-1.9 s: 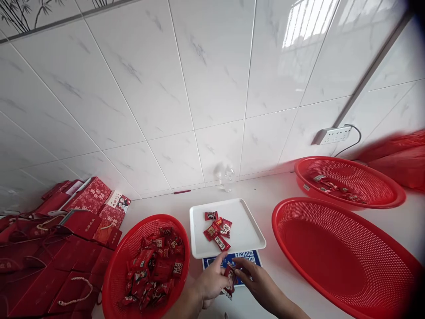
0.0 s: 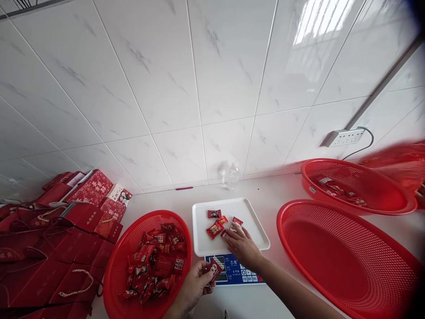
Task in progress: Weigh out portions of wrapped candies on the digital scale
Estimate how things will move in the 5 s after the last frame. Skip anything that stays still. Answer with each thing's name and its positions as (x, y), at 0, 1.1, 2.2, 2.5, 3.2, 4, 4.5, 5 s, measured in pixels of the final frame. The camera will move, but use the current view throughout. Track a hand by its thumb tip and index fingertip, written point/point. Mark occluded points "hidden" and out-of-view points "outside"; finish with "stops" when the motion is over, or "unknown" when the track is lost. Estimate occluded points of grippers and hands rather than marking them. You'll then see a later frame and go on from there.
red candy with white lettering: (214, 268) (213, 269) (214, 229) stops
long dark red candy: (228, 237) hidden (242, 241) (241, 241) (238, 236) (238, 236) (237, 232) (241, 224)
red and white candy: (237, 222) (237, 222) (237, 222) (237, 222) (237, 222) (237, 222) (239, 222) (265, 225)
red candy with gold label: (214, 230) (221, 231) (226, 232) stops
left hand: (216, 270)/(213, 270) (213, 271)/(212, 271) (213, 231)/(213, 226) (215, 235)/(215, 227) (177, 261)/(175, 248) (173, 276)/(173, 256) stops
right hand: (229, 247)/(222, 237) (217, 238)/(214, 226) (241, 240)/(239, 232) (244, 243)/(239, 236) (263, 249)/(257, 244) (242, 246)/(239, 229) (235, 233)/(231, 226) (242, 224)/(240, 220)

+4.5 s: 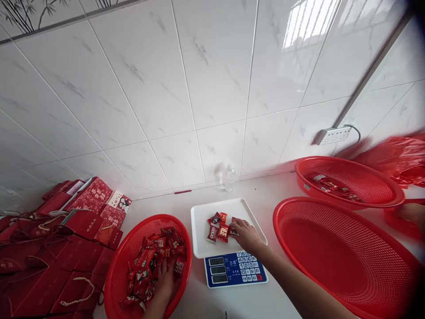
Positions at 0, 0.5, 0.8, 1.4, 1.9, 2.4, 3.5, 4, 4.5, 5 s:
red candy with white lettering: (213, 233) (213, 233) (213, 233) (213, 233) (213, 230) hidden (311, 265) hidden hidden hidden
long dark red candy: (234, 232) (238, 224) (269, 226) (295, 237) stops
red and white candy: (236, 222) (260, 223) (278, 224) (326, 267) (326, 267) (326, 267) (326, 267) hidden hidden hidden
red candy with gold label: (224, 232) (224, 232) (224, 232) (224, 232) (221, 226) hidden (325, 278) hidden hidden hidden
red and black candy: (214, 221) (214, 221) (214, 221) (214, 221) (214, 218) hidden (310, 192) stops
small orange-red candy: (222, 217) (222, 217) (222, 217) (222, 217) (222, 215) hidden (234, 240) (281, 225) (303, 232) (304, 231)
left hand: (175, 279)/(174, 260) (174, 279)/(174, 260) (174, 279)/(174, 259) (175, 278)/(173, 259) (173, 281)/(174, 260) (173, 282)/(174, 259) (169, 279)/(174, 262) (177, 275)/(179, 255) (177, 267)/(182, 257) (178, 267)/(182, 259)
right hand: (232, 233)/(229, 226) (240, 224)/(237, 220) (270, 223)/(272, 220) (257, 229)/(258, 217) (205, 234)/(208, 218) (213, 226)/(214, 224) (244, 241)/(231, 234) (283, 230)/(280, 223) (301, 235)/(299, 228) (298, 240)/(293, 233)

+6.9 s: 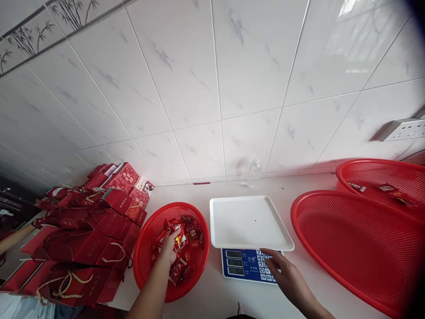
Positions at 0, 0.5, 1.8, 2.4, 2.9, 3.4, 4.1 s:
large flat red packet: (178, 237) (230, 227) (256, 222) stops
small red candy with white label: (177, 232) (227, 224) (236, 222) stops
left hand: (182, 228)/(184, 228) (229, 210)/(227, 209) (200, 222)/(197, 209) (196, 246)/(190, 228) (191, 260)/(183, 239) (191, 247)/(193, 246) (236, 221)/(238, 211)
right hand: (264, 258)/(258, 252) (268, 256)/(260, 249) (267, 244)/(261, 234) (266, 251)/(259, 243) (266, 254)/(260, 247) (268, 257)/(260, 249) (267, 246)/(259, 236)

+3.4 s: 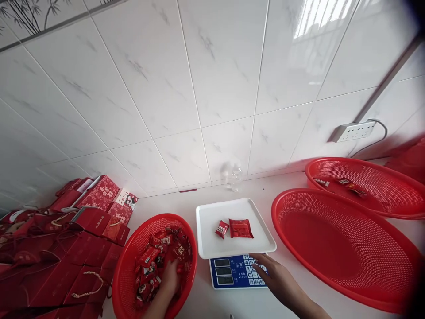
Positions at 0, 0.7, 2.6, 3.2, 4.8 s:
left hand: (179, 263)/(181, 261) (222, 229)/(224, 217) (176, 294)/(175, 275) (175, 257)/(172, 253) (180, 291)/(180, 277)
right hand: (253, 264)/(247, 255) (252, 252)/(245, 242) (226, 218)/(224, 216) (260, 265)/(254, 262) (244, 289)/(248, 300)

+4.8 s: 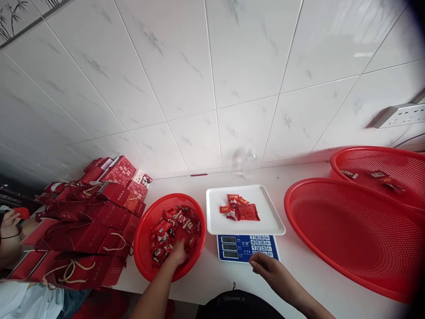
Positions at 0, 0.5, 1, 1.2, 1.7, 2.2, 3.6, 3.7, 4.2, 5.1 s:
large flat red packet: (248, 213) (248, 213) (248, 213) (248, 213) (248, 213) (247, 207) (330, 230) hidden hidden hidden
orange-red candy packet: (234, 199) (234, 199) (234, 199) (234, 199) (234, 199) (232, 197) (320, 226) (320, 227) (321, 230) (321, 230)
small orange-red candy: (224, 209) (224, 209) (224, 209) (224, 209) (224, 209) (224, 209) (224, 209) (224, 209) (224, 199) hidden
left hand: (190, 256)/(190, 246) (197, 237)/(196, 238) (221, 215)/(221, 212) (235, 223)/(235, 221) (192, 236)/(186, 225) (195, 244)/(189, 233) (191, 247)/(192, 238) (192, 247)/(194, 238) (187, 251)/(187, 242) (190, 255)/(191, 238)
right hand: (249, 260)/(252, 270) (248, 261)/(249, 268) (249, 257)/(248, 261) (254, 257)/(253, 261) (255, 248)/(251, 248) (220, 208)/(226, 195) (328, 203)/(333, 200) (309, 201)/(314, 196) (234, 206)/(228, 201) (279, 228)/(279, 223)

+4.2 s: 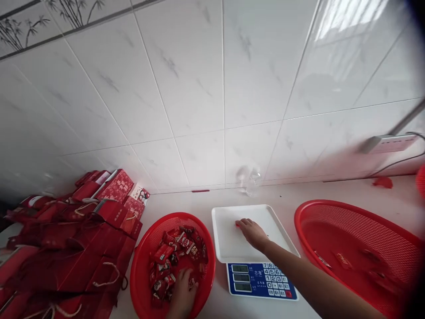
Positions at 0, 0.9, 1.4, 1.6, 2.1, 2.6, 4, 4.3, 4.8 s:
pink-red wrapped candy: hidden hidden hidden hidden hidden (218, 260) (239, 239) stops
dark red rectangular candy: hidden hidden hidden hidden hidden (226, 248) (258, 240) stops
red and cream candy: hidden hidden hidden hidden hidden (218, 244) (240, 220) stops
left hand: (193, 283)/(192, 271) (198, 290)/(196, 267) (195, 288)/(192, 261) (193, 291)/(194, 262) (184, 273)/(187, 257) (223, 246)/(220, 232) (175, 273)/(172, 250) (174, 254)/(165, 240) (173, 291)/(169, 265)
right hand: (243, 228)/(235, 222) (297, 257)/(294, 249) (279, 255)/(275, 249) (275, 254)/(271, 249) (276, 261)/(271, 256) (238, 255)/(232, 245) (266, 277)/(263, 268) (263, 278)/(258, 271) (263, 286)/(258, 278)

